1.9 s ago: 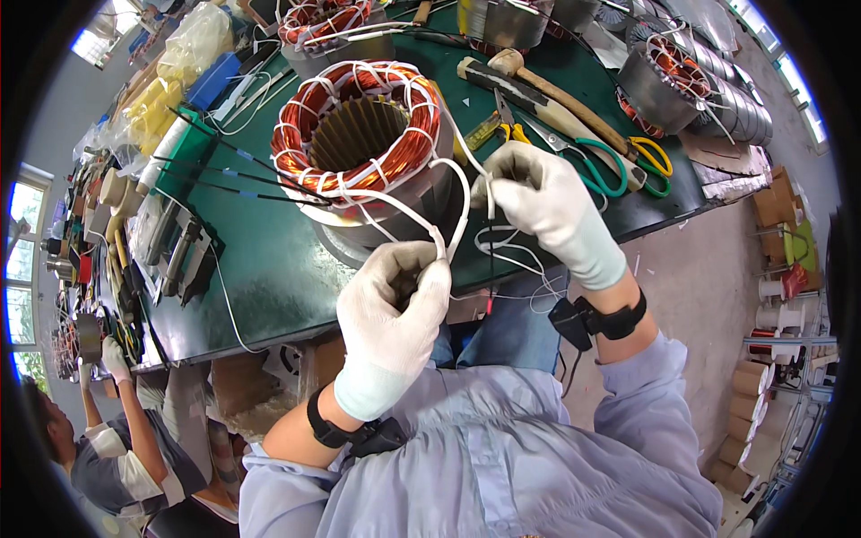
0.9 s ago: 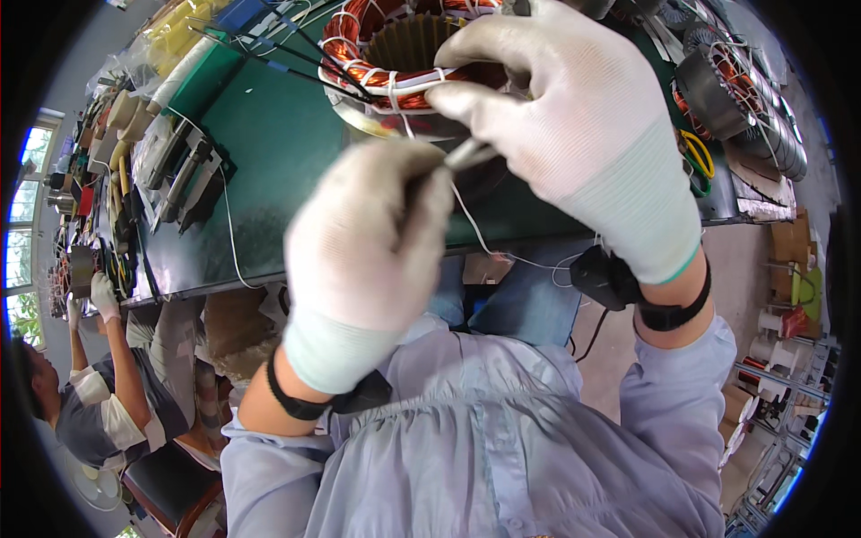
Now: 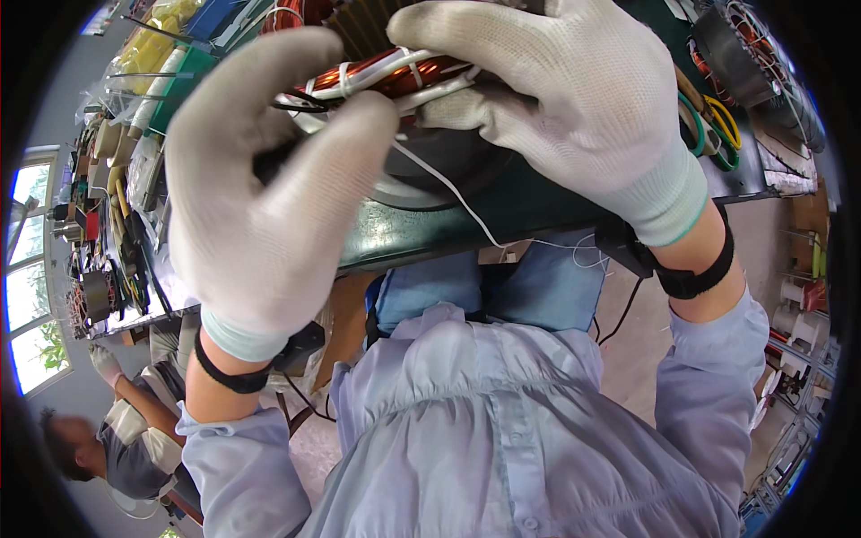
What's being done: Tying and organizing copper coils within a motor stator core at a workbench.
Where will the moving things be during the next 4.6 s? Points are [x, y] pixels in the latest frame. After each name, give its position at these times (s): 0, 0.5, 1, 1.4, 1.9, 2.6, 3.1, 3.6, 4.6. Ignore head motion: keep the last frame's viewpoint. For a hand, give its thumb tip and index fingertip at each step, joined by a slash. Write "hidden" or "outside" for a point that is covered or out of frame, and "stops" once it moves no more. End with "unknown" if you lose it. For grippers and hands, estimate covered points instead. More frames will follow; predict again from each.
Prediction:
motor stator with copper coils: [397, 81] [413, 98] [420, 106] [415, 75] [364, 33] [411, 22] [394, 22] [389, 26] [375, 15]
white lacing cord: [457, 195] [457, 195] [464, 193] [460, 199] [454, 209] [660, 193] [597, 2] [490, 195] [496, 236]
metal lacing needle: hidden hidden [516, 197] [478, 224] hidden hidden hidden hidden hidden
left hand: [369, 141]/[360, 90] [339, 113]/[309, 57] [334, 95]/[292, 50] [366, 97]/[335, 50] [407, 108]/[391, 75] [416, 101]/[404, 73] [401, 108]/[385, 82] [396, 105]/[385, 74] [406, 103]/[395, 71]
right hand: [422, 96]/[396, 19] [411, 82]/[371, 42] [549, 236]/[508, 209] [433, 162]/[409, 204] [486, 5]/outside unknown

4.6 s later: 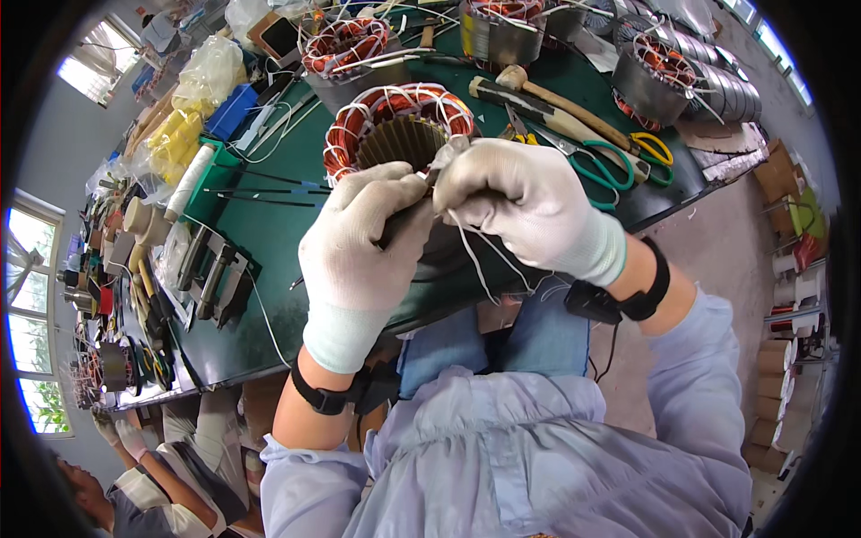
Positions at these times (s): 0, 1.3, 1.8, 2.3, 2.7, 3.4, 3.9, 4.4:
motor stator with copper coils: [401, 151] [406, 162] [410, 167] [414, 163] [405, 162] [398, 156] [418, 166] [412, 163]
white lacing cord: [482, 262] [612, 272] [486, 256] [572, 288] [497, 255] [447, 256] [522, 305] [443, 229]
metal lacing needle: hidden hidden hidden hidden [542, 250] [507, 136] [508, 191] [507, 230]
left hand: [422, 203]/[417, 185] [416, 203]/[412, 183] [411, 204]/[405, 184] [413, 204]/[408, 189] [411, 201]/[407, 172] [405, 208]/[397, 172] [389, 196]/[383, 163] [406, 195]/[397, 161]
right hand: [452, 212]/[445, 201] [753, 501]/[764, 485] [548, 249]/[527, 239] [697, 414]/[690, 407] [563, 279]/[551, 259] [525, 182]/[505, 211] [633, 416]/[645, 387] [513, 277]/[498, 253]

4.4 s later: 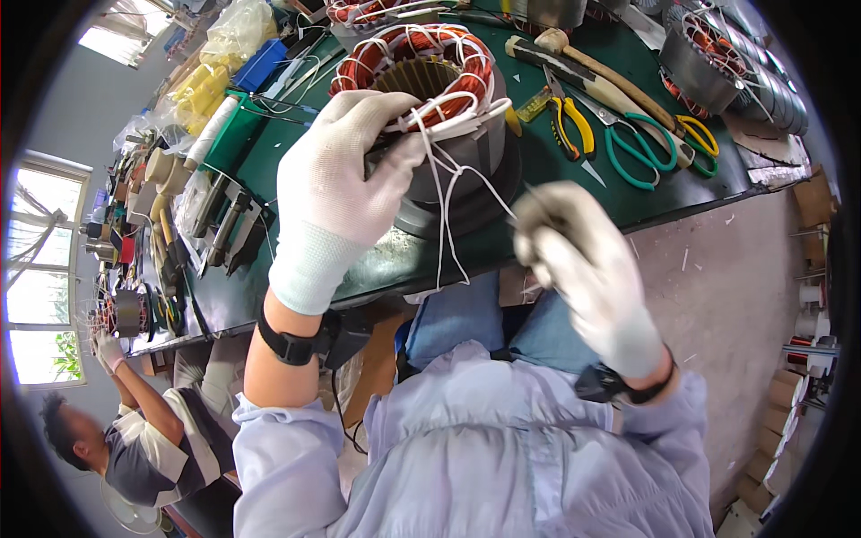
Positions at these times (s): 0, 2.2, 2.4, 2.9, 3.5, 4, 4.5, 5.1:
motor stator with copper coils: [424, 105] [435, 110] [439, 120] [427, 110] [430, 124] [425, 121] [446, 114] [492, 110]
white lacing cord: [457, 182] [514, 243] [523, 242] [531, 183] [505, 188] [479, 177] [505, 181] [511, 218]
metal lacing needle: [530, 190] hidden hidden hidden [434, 177] [430, 174] [449, 166] hidden
left hand: [416, 141]/[409, 103] [392, 127]/[375, 94] [410, 133]/[391, 98] [421, 153]/[404, 109] [319, 63]/[336, 15] [458, 84]/[429, 65] [386, 91]/[394, 76] [377, 71]/[418, 56]
right hand: [532, 243]/[518, 215] [760, 407]/[760, 390] [718, 338]/[715, 308] [655, 199]/[636, 196] [456, 197]/[428, 237] [459, 193]/[430, 203] [462, 182]/[417, 209] [474, 264]/[447, 168]

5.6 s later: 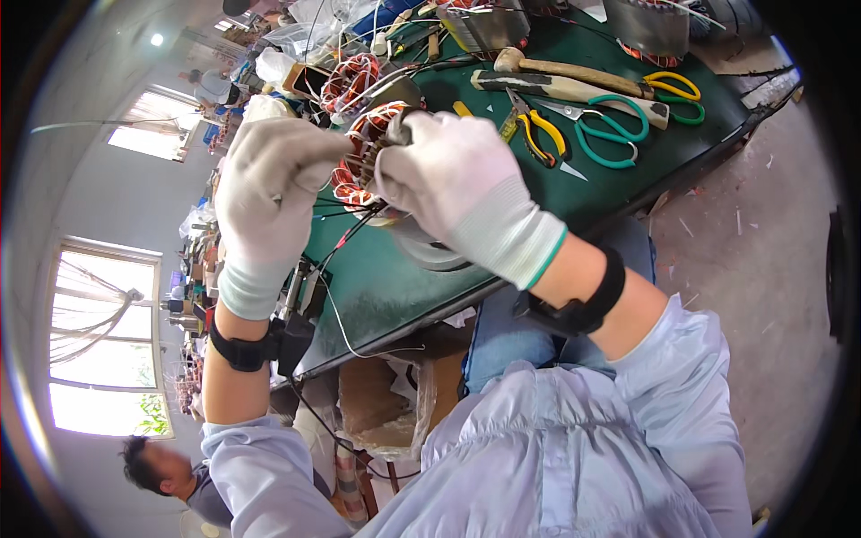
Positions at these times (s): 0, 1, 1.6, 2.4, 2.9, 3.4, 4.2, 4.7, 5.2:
motor stator with copper coils: [374, 155] [408, 172] [403, 179] [395, 164] [407, 166] [403, 174] [403, 189] [432, 176] [397, 176]
white lacing cord: [323, 128] [506, 244] [558, 250] [399, 205] [458, 228] [568, 224] [395, 203] [491, 255] [460, 251]
metal lacing needle: hidden hidden hidden [446, 143] hidden hidden [429, 194] hidden hidden
left hand: [329, 165]/[329, 133] [384, 171]/[379, 164] [386, 156]/[368, 161] [411, 210]/[390, 180] [414, 193]/[387, 180] [398, 205]/[377, 192] [397, 150]/[388, 143] [388, 209]/[405, 188] [490, 356]/[504, 323]
right hand: [392, 185]/[392, 170] [657, 375]/[663, 358] [772, 336]/[775, 312] [446, 172]/[430, 219] [503, 220]/[489, 227] [732, 237]/[715, 230] [424, 206]/[414, 223] [564, 287]/[553, 237] [736, 270]/[731, 252]

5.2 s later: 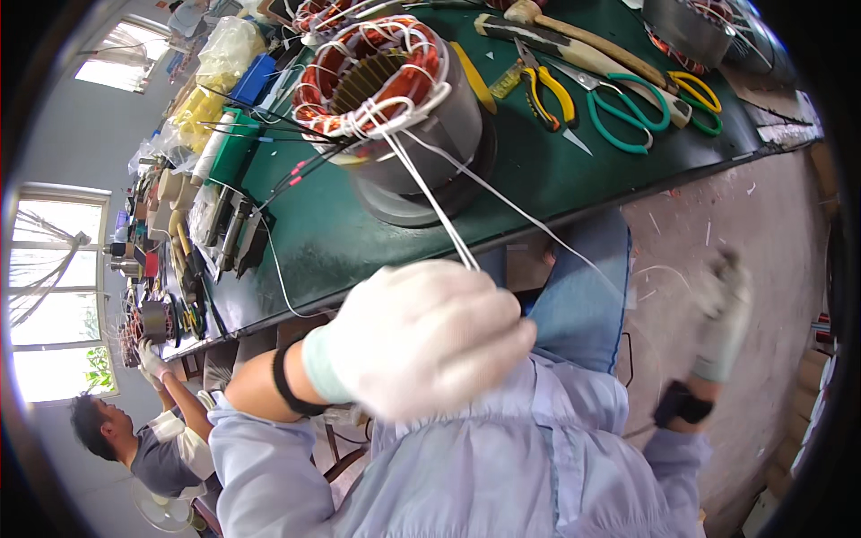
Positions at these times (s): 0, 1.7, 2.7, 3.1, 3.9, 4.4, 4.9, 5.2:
motor stator with copper coils: [387, 101] [412, 104] [413, 107] [397, 92] [402, 81] [412, 105] [401, 99] [403, 98]
white lacing cord: [437, 208] [511, 219] [513, 187] [440, 194] [419, 181] [567, 256] [476, 192] [412, 138]
metal lacing needle: hidden hidden hidden hidden hidden hidden [475, 213] [424, 157]
left hand: [471, 348]/[498, 313] [404, 109]/[376, 103] [367, 144]/[399, 130] [486, 310]/[527, 272] [419, 125]/[387, 93] [382, 127]/[367, 101] [399, 137]/[381, 101] [358, 61]/[360, 35]
right hand: [722, 292]/[718, 272] [644, 303]/[632, 285] [637, 339]/[633, 298] [711, 263]/[704, 234] [416, 219]/[424, 217] [801, 406]/[812, 393] [512, 263]/[482, 247] [441, 164]/[403, 187]

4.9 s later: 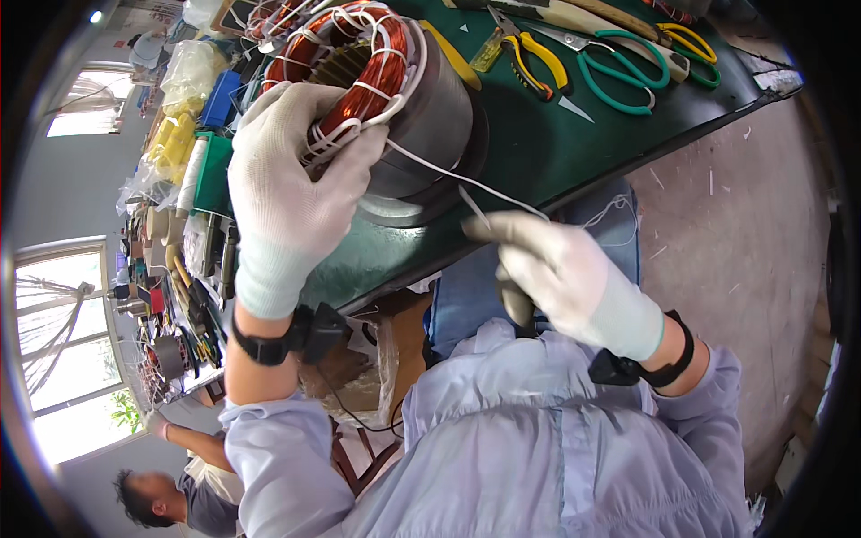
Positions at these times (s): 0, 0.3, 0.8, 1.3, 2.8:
white lacing cord: [471, 182] [391, 138] [532, 158] [511, 183] [453, 138]
metal lacing needle: [474, 206] [408, 158] hidden hidden hidden
left hand: [375, 137]/[348, 100] [311, 62]/[310, 33] [267, 181]/[314, 123] [408, 268]/[428, 247] [369, 142]/[361, 90]
right hand: [523, 255]/[487, 240] [430, 164]/[391, 193] [486, 295]/[435, 215] [744, 262]/[739, 241] [388, 236]/[396, 230]

